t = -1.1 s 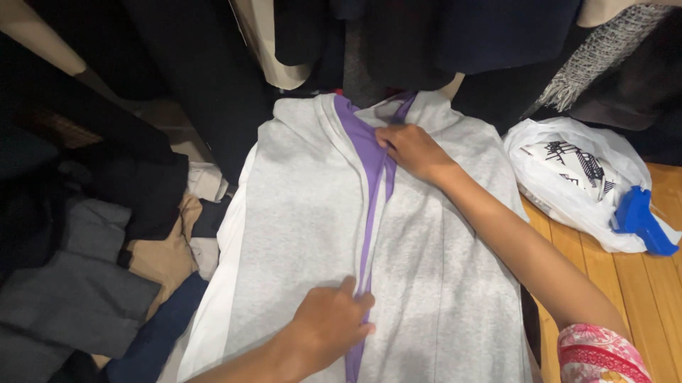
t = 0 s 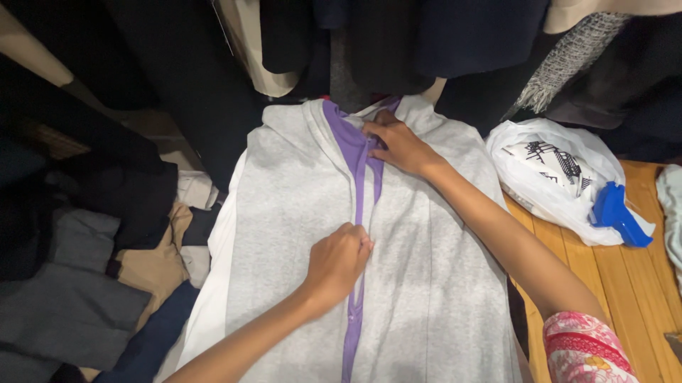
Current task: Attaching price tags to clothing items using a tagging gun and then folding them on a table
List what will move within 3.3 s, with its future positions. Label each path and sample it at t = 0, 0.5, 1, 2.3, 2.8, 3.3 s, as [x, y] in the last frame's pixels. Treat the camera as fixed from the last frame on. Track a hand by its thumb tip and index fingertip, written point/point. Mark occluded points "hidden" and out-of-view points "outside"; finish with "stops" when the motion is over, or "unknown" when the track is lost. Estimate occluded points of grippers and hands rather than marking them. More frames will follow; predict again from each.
light gray hoodie with purple trim: [364, 245] [365, 245] [361, 250] [364, 267] [362, 270] [362, 276]
left hand: [369, 248]/[363, 254] [368, 279]/[342, 300] [348, 291]/[340, 295] [366, 318]/[353, 319] [352, 344]/[360, 332] [379, 335]/[353, 313]
right hand: [369, 156]/[361, 133] [365, 134]/[374, 127] [367, 159]/[376, 156] [384, 172]/[383, 167] [374, 158]/[368, 153] [376, 194]/[374, 169]

